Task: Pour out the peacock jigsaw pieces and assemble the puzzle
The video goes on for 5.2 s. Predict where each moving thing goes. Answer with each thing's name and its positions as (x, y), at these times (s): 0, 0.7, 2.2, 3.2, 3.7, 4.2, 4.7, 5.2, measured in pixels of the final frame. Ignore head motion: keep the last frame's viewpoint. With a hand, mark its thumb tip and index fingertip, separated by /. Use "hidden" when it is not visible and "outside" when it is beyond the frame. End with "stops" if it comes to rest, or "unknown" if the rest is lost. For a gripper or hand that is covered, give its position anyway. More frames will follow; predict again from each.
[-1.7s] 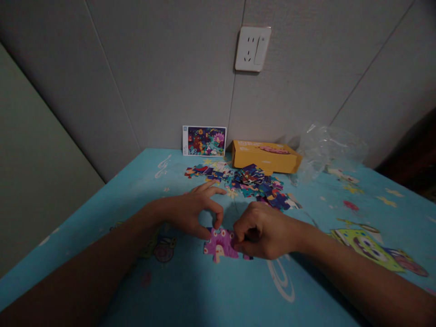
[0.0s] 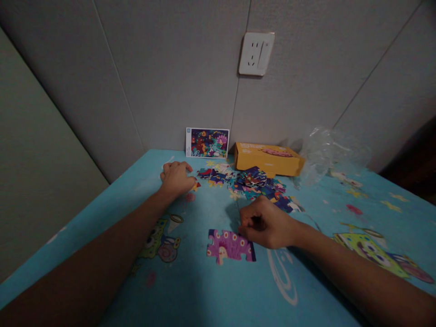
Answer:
blue patterned jigsaw piece: hidden hidden hidden (229, 176) (231, 175) (220, 175) (216, 183) (196, 177)
navy and purple jigsaw piece: (204, 173) (200, 176) (193, 173) hidden hidden hidden hidden hidden
dark blue patterned jigsaw piece: hidden hidden (218, 178) (216, 181) (203, 174) hidden hidden hidden
left hand: (192, 180)/(191, 171) (204, 181)/(205, 172) (198, 173)/(194, 168) (210, 186)/(211, 183) (209, 176)/(211, 165) (213, 175)/(217, 168) (213, 182)/(217, 175) (197, 175)/(200, 172)
right hand: (245, 231)/(256, 235) (228, 197)/(238, 208) (226, 176)/(223, 173) (227, 181)/(221, 178) (225, 181)/(223, 174) (229, 173)/(227, 164) (226, 178)/(220, 177) (226, 180)/(221, 179)

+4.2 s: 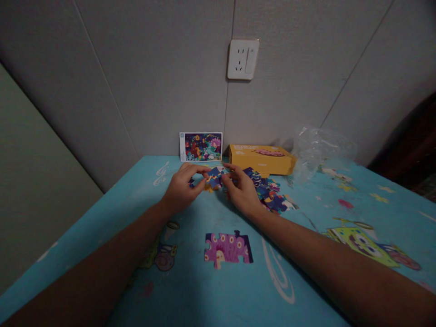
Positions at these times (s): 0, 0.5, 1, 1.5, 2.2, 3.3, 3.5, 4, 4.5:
blue patterned jigsaw piece: (215, 178) (211, 187) (191, 181) hidden hidden hidden hidden hidden hidden
blue jigsaw piece with yellow back: (211, 186) (210, 186) (210, 186) (211, 182) (213, 183) (193, 180) (198, 181) (205, 183) hidden
dark jigsaw piece with yellow back: hidden hidden hidden hidden hidden hidden hidden (238, 170) (213, 185)
left hand: (207, 179)/(210, 171) (208, 186)/(212, 179) (192, 179)/(195, 176) (207, 185)/(208, 184) (208, 184)/(208, 184) (197, 182)/(188, 177) (202, 186)/(196, 176) (207, 191)/(210, 175) (210, 187)/(208, 189)
right hand: (223, 176)/(221, 167) (220, 181)/(215, 180) (221, 183)/(216, 182) (219, 183)/(214, 182) (220, 180)/(216, 179) (229, 178)/(223, 174) (238, 175)/(246, 164) (235, 174)/(239, 167) (219, 184)/(215, 186)

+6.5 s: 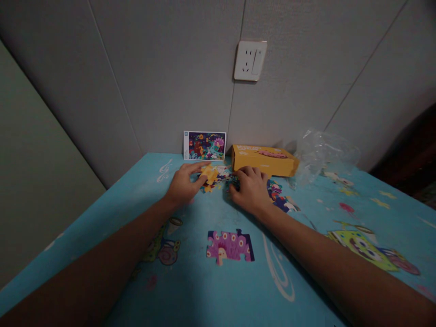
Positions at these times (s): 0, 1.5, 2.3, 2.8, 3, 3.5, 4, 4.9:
reddish-backed jigsaw piece: hidden hidden hidden hidden hidden hidden (223, 178) (213, 181)
green and orange jigsaw piece: hidden hidden (231, 174) (219, 178) (203, 175) (193, 178) (195, 179) hidden
left hand: (205, 175)/(210, 165) (195, 182)/(205, 178) (202, 182)/(200, 171) (212, 179)/(214, 175) (207, 171)/(207, 170) (198, 178)/(200, 180) (206, 179)/(207, 175) (205, 183)/(217, 171)
right hand: (232, 183)/(233, 176) (235, 184)/(236, 175) (231, 182)/(229, 167) (225, 184)/(224, 168) (223, 184)/(228, 162) (236, 184)/(233, 166) (231, 177)/(228, 176) (220, 188)/(217, 177)

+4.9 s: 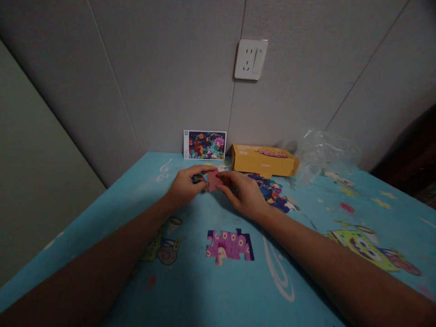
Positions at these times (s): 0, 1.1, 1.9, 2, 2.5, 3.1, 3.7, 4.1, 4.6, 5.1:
reddish-backed jigsaw piece: (213, 181) (203, 168) (202, 168) (202, 169) hidden hidden hidden hidden hidden hidden
orange-backed jigsaw piece: hidden hidden hidden hidden (224, 179) (217, 184) (217, 188) (218, 184) (221, 187) (225, 184)
left hand: (205, 182)/(217, 170) (200, 173)/(203, 158) (199, 173)/(202, 158) (199, 172)/(200, 159) (214, 185)/(220, 173) (212, 186)/(217, 190) (212, 195)/(219, 198) (219, 190)/(218, 197) (212, 186)/(215, 188) (219, 185)/(219, 189)
right hand: (220, 187)/(217, 176) (230, 186)/(233, 169) (230, 186)/(231, 169) (230, 185)/(232, 169) (223, 185)/(217, 172) (217, 210)/(212, 183) (221, 203)/(211, 188) (221, 190)/(215, 179) (216, 199)/(216, 168) (227, 185)/(230, 191)

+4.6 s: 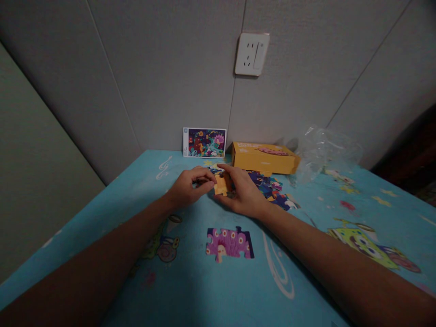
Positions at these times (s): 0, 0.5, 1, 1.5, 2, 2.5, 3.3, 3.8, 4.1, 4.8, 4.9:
teal and navy jigsaw piece: hidden hidden hidden hidden hidden hidden (229, 188) (225, 196) (220, 191) (226, 208) (239, 216)
orange-backed jigsaw piece: (221, 184) (225, 182) (200, 178) hidden hidden hidden hidden hidden hidden hidden hidden
purple-blue jigsaw piece: hidden hidden (234, 182) (226, 179) (222, 182) (202, 175) (199, 174) hidden hidden hidden hidden
dark navy jigsaw piece: hidden hidden hidden (217, 192) (221, 204) (221, 204) hidden hidden hidden hidden hidden
left hand: (212, 184)/(215, 185) (219, 182)/(219, 187) (200, 171)/(200, 177) (217, 183)/(216, 184) (222, 188)/(214, 194) (204, 176)/(198, 179) (201, 173)/(195, 167) (223, 204)/(218, 202) (218, 189)/(212, 193) (227, 199)/(222, 203) (228, 203)/(225, 207)
right hand: (216, 197)/(216, 166) (227, 182)/(230, 189) (237, 191)/(234, 181) (229, 188)/(228, 177) (224, 192)/(225, 178) (225, 210)/(217, 182) (236, 195)/(227, 173) (235, 191)/(221, 181) (241, 180)/(232, 173) (229, 206)/(238, 202) (240, 216)/(248, 212)

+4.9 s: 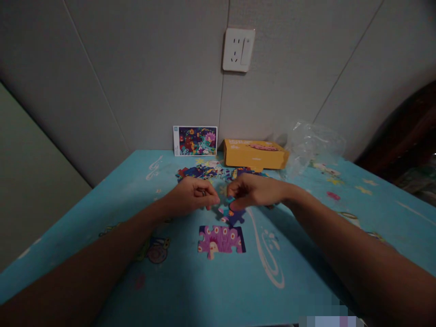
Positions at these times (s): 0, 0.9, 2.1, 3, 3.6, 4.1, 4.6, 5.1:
teal and navy jigsaw piece: (230, 212) (250, 235) (209, 169) (217, 177) (210, 192) (202, 203) (199, 212) (193, 226)
joined pink jigsaw section: (221, 240) (225, 238) (222, 226) stops
left hand: (218, 200)/(216, 203) (228, 261)/(235, 229) (209, 174)/(209, 183) (213, 181)/(214, 191) (215, 199)/(215, 186) (209, 197)/(208, 201) (204, 213)/(207, 203) (200, 225)/(196, 215)
right hand: (230, 212)/(238, 207) (248, 231)/(252, 229) (233, 179)/(230, 152) (227, 182)/(221, 165) (220, 193)/(219, 197) (217, 227)/(221, 212) (218, 227)/(226, 215) (219, 226)/(226, 215)

